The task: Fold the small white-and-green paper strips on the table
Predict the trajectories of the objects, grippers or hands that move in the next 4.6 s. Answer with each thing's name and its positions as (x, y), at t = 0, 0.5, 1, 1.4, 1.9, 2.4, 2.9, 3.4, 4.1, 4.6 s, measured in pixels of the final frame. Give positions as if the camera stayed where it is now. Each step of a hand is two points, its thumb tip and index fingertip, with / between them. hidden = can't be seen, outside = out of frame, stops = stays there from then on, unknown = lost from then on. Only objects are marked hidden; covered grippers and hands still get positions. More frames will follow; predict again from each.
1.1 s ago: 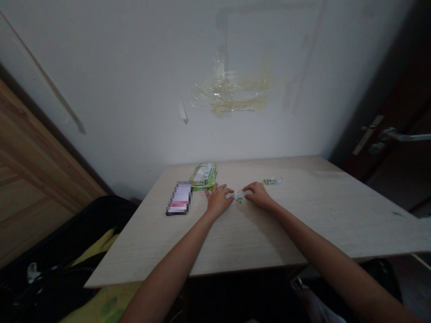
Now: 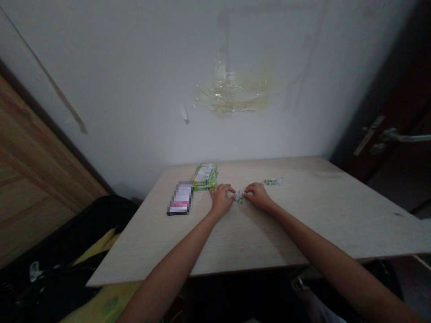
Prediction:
small folded white-and-green paper: (239, 196) (240, 194) (241, 193) (244, 188) (239, 192) stops

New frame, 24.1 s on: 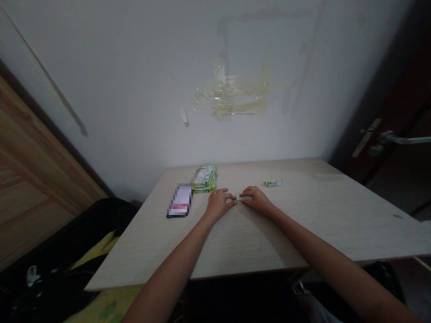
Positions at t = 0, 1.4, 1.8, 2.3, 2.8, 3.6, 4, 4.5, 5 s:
left hand: (235, 202)/(235, 199) (234, 198)/(234, 198) (235, 198)/(234, 199) (234, 197)/(233, 197) (234, 196)/(233, 196) (232, 193)/(231, 192) (231, 192)/(230, 191) (231, 195)/(230, 194) (233, 197)/(234, 196)
right hand: (241, 201)/(239, 198) (242, 196)/(240, 197) (242, 196)/(240, 197) (242, 194)/(240, 196) (242, 194)/(241, 195) (245, 190)/(243, 192) (246, 189)/(245, 190) (247, 192)/(245, 193) (245, 195)/(243, 193)

